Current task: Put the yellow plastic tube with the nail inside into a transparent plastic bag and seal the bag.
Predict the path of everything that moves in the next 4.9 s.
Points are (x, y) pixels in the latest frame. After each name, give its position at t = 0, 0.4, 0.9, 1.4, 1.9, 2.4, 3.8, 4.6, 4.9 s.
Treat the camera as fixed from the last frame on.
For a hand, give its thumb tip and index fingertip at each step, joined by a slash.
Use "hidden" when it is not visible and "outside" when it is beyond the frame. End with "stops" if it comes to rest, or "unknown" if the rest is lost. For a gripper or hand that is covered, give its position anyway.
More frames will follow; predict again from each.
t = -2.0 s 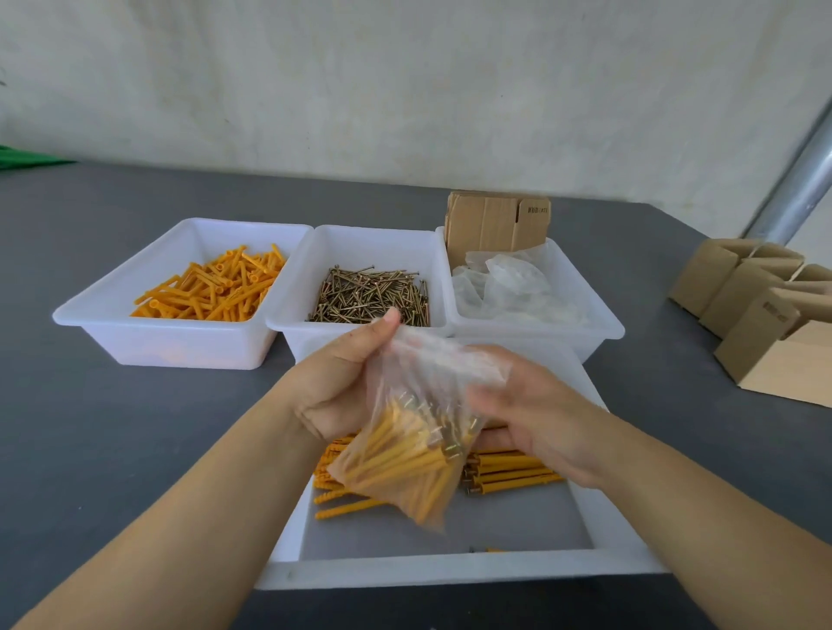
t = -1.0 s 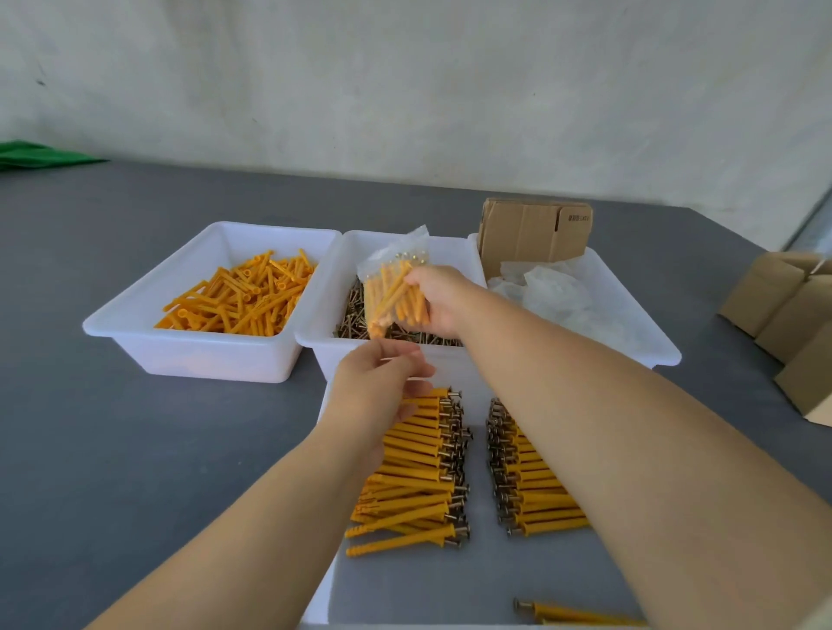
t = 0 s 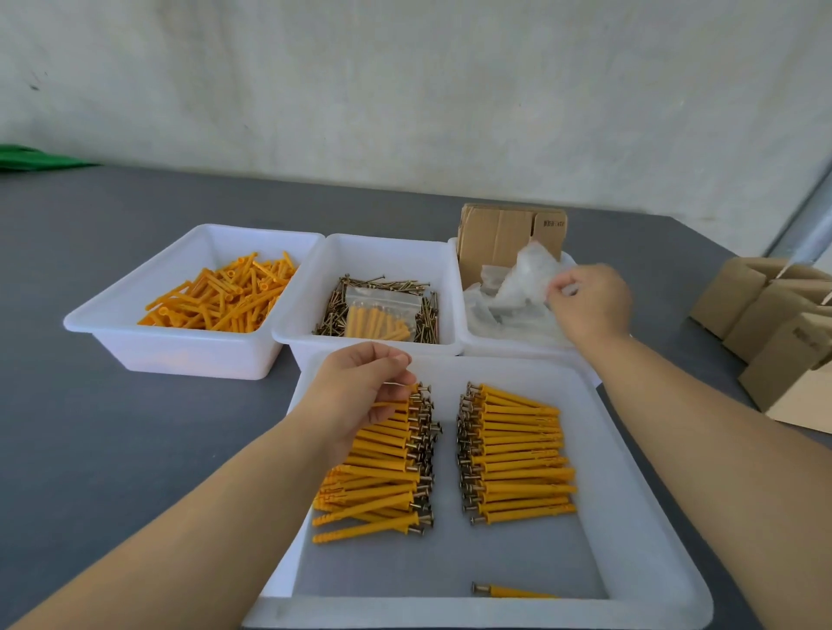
clear zip bag: (530, 279) (480, 280) (455, 388) (466, 362) (465, 385) (486, 379) (492, 355) (459, 500) (455, 496)
left hand: (404, 358)/(412, 360) (447, 350)/(425, 330) (438, 372)/(438, 387) (387, 358)/(388, 386) (444, 359)/(433, 371) (424, 338)/(424, 364) (446, 381)/(445, 328) (452, 423)/(450, 399) (434, 396)/(433, 402)
right hand: (558, 291)/(548, 296) (500, 294)/(494, 296) (464, 392)/(458, 397) (501, 342)/(489, 341) (485, 350)/(487, 357) (539, 306)/(522, 328) (553, 308)/(543, 316) (441, 405)/(437, 405) (461, 397)/(458, 397)

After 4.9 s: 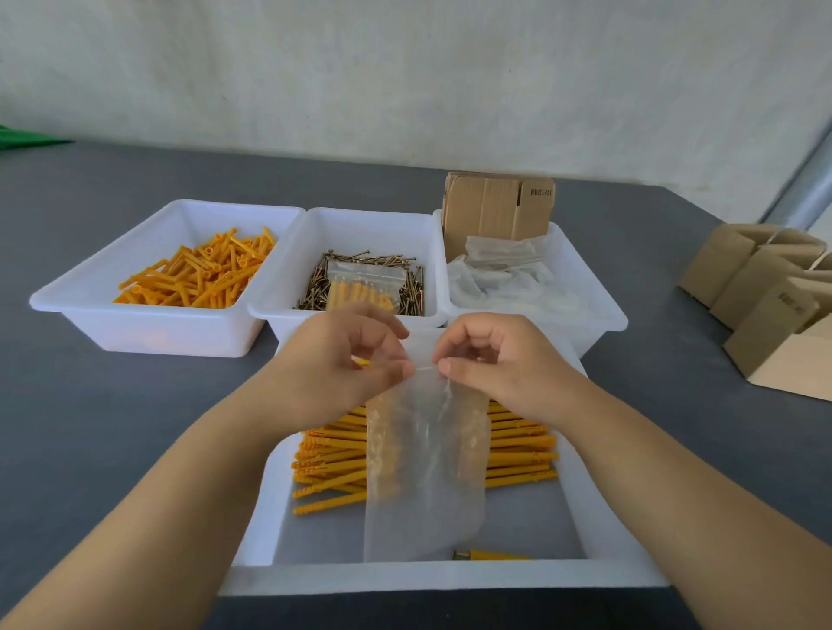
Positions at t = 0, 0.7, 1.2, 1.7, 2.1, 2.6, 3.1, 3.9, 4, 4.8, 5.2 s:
clear zip bag: (426, 461) (395, 460) (403, 461) (411, 472) (410, 470) (381, 473) stops
pair of yellow tubes with nails: (494, 555) (494, 555) (484, 550) (514, 388) (436, 373) (396, 488) (382, 499) (380, 498) (381, 498) hidden hidden
pair of yellow tubes with nails: hidden hidden hidden hidden hidden hidden (490, 366) (486, 365) (486, 346) (413, 470) hidden
left hand: (411, 365)/(409, 371) (376, 369)/(390, 375) (371, 377)/(386, 381) (386, 395)/(407, 400) (398, 385)/(410, 396) (398, 384)/(408, 390) (388, 386)/(393, 399) (390, 386)/(398, 399) (391, 385)/(400, 397) (399, 379)/(406, 393) (397, 381)/(399, 396)
right hand: (440, 366)/(436, 365) (469, 393)/(469, 391) (497, 553)/(484, 557) (511, 374)/(504, 363) (434, 351)/(428, 351) (446, 406)/(413, 413) (493, 376)/(487, 359) (486, 365)/(489, 365) (487, 354)/(493, 358) (442, 361)/(414, 370) (483, 394)/(468, 382)

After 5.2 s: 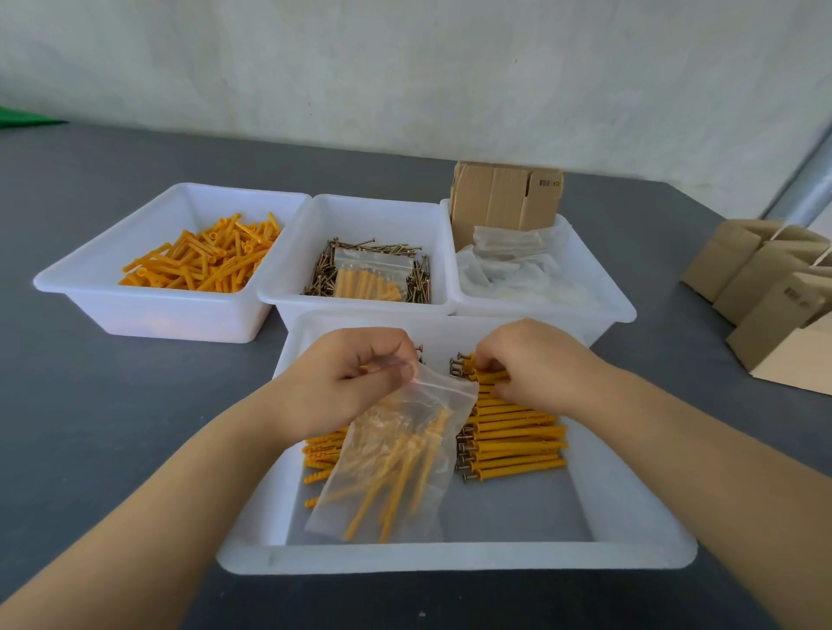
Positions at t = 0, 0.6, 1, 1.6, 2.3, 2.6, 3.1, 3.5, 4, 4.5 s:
pair of yellow tubes with nails: (486, 374) (497, 341) (447, 342) hidden hidden hidden hidden hidden hidden hidden
pair of yellow tubes with nails: hidden hidden hidden hidden (479, 371) (494, 324) (409, 455) hidden hidden hidden
pair of yellow tubes with nails: hidden hidden hidden hidden hidden hidden hidden (490, 402) (488, 404) (480, 309)
right hand: (493, 383)/(477, 371) (493, 348)/(492, 343) (453, 325)/(448, 319) (484, 343)/(470, 338) (500, 368)/(496, 373) (498, 315)/(497, 301) (422, 343)/(419, 373) (493, 417)/(481, 398) (505, 415)/(506, 401) (485, 298)/(485, 288)

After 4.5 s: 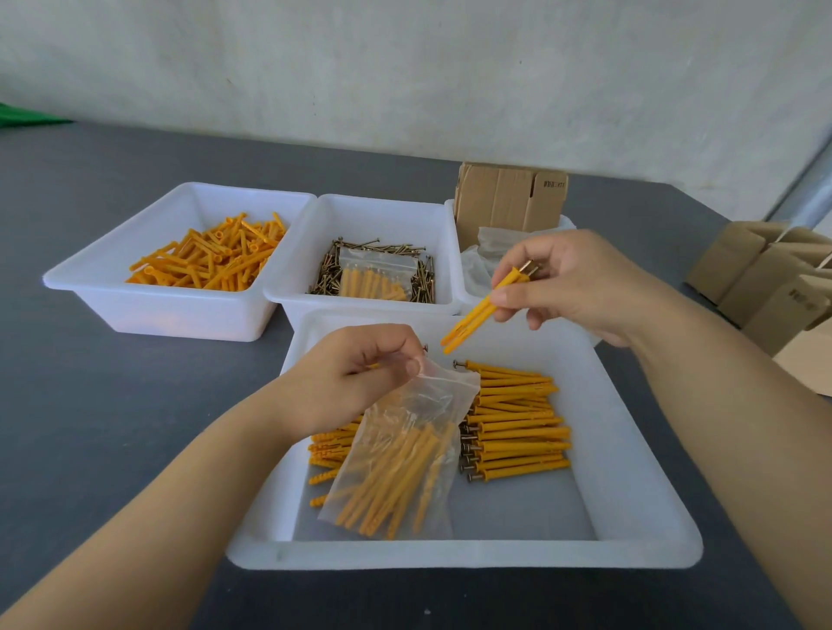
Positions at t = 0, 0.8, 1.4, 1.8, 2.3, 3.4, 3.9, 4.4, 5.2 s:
pair of yellow tubes with nails: (486, 309) (420, 427) hidden hidden hidden hidden hidden hidden hidden
pair of yellow tubes with nails: hidden hidden (492, 393) (490, 398) (503, 322) hidden hidden hidden hidden
pair of yellow tubes with nails: hidden hidden hidden hidden hidden (489, 378) (488, 382) (475, 324) (402, 420)
right hand: (491, 297)/(491, 288) (451, 363)/(424, 368) (505, 392)/(488, 382) (508, 402)/(502, 395) (511, 306)/(506, 289) (503, 376)/(488, 370) (505, 381)/(504, 380) (479, 305)/(471, 301) (424, 386)/(410, 371)

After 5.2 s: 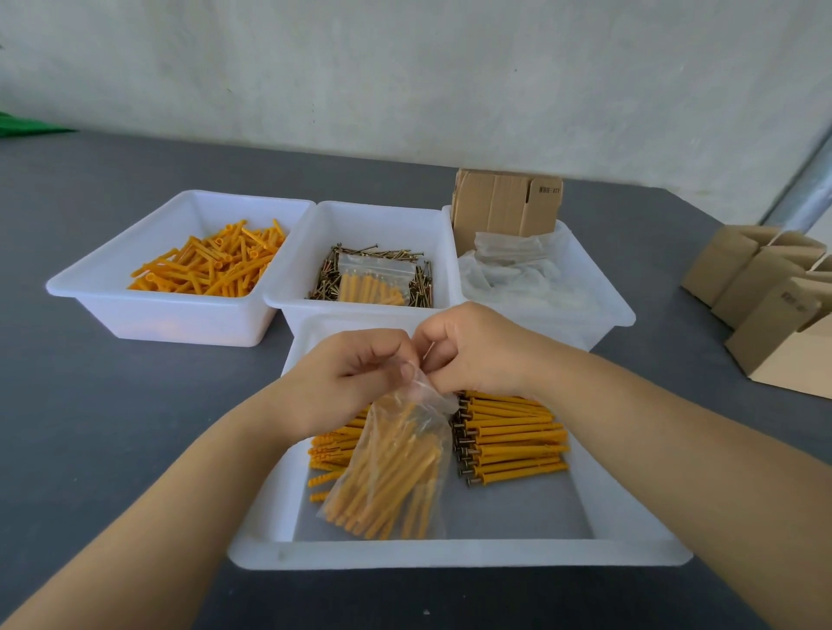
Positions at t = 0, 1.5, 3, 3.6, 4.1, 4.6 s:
pair of yellow tubes with nails: hidden (522, 485) (522, 485) (493, 470) (492, 467) (524, 383)
right hand: (422, 389)/(408, 374) (500, 396)/(494, 395) (463, 355)/(445, 347) (496, 480)/(502, 447) (500, 464)/(504, 455) (520, 377)/(513, 370)

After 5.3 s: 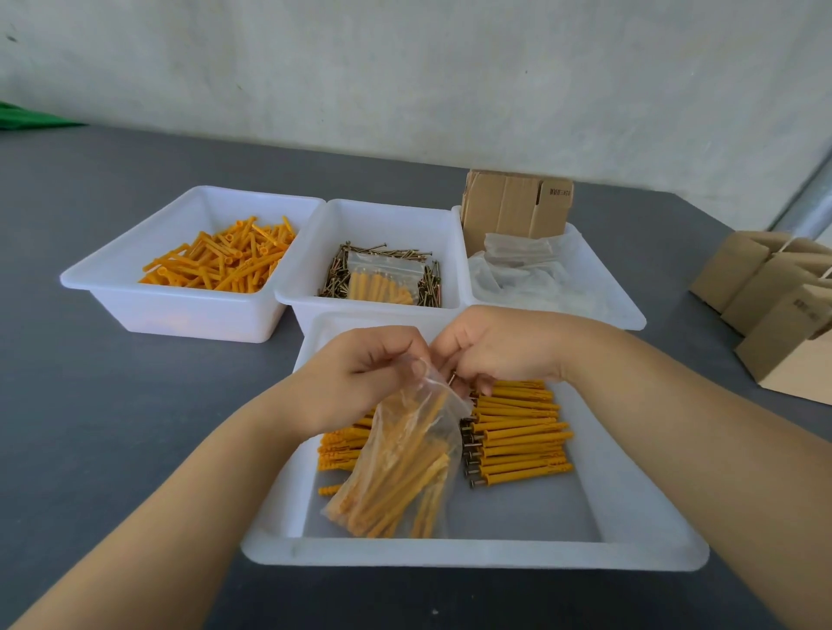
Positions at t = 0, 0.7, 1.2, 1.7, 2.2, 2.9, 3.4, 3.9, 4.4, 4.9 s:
clear zip bag: (399, 453) (399, 454) (401, 450) (402, 452) (399, 453) (397, 452) (406, 457) (428, 449) (428, 436) (428, 436)
pair of yellow tubes with nails: hidden (515, 428) (499, 437) (521, 354) (425, 422) (412, 436) hidden hidden hidden hidden
left hand: (413, 362)/(419, 378) (414, 366)/(422, 380) (418, 365)/(424, 379) (416, 363)/(421, 380) (420, 364)/(425, 376) (411, 368)/(424, 377) (392, 413)/(406, 419) (426, 420)/(387, 396) (416, 387)/(429, 346) (451, 384)/(431, 392)
right hand: (469, 369)/(426, 390) (496, 419)/(488, 406) (511, 440)/(494, 424) (516, 356)/(513, 343) (439, 364)/(430, 392) (446, 378)/(443, 396) (476, 422)/(466, 424) (494, 413)/(497, 405) (484, 383)/(485, 379) (485, 378)/(481, 378)

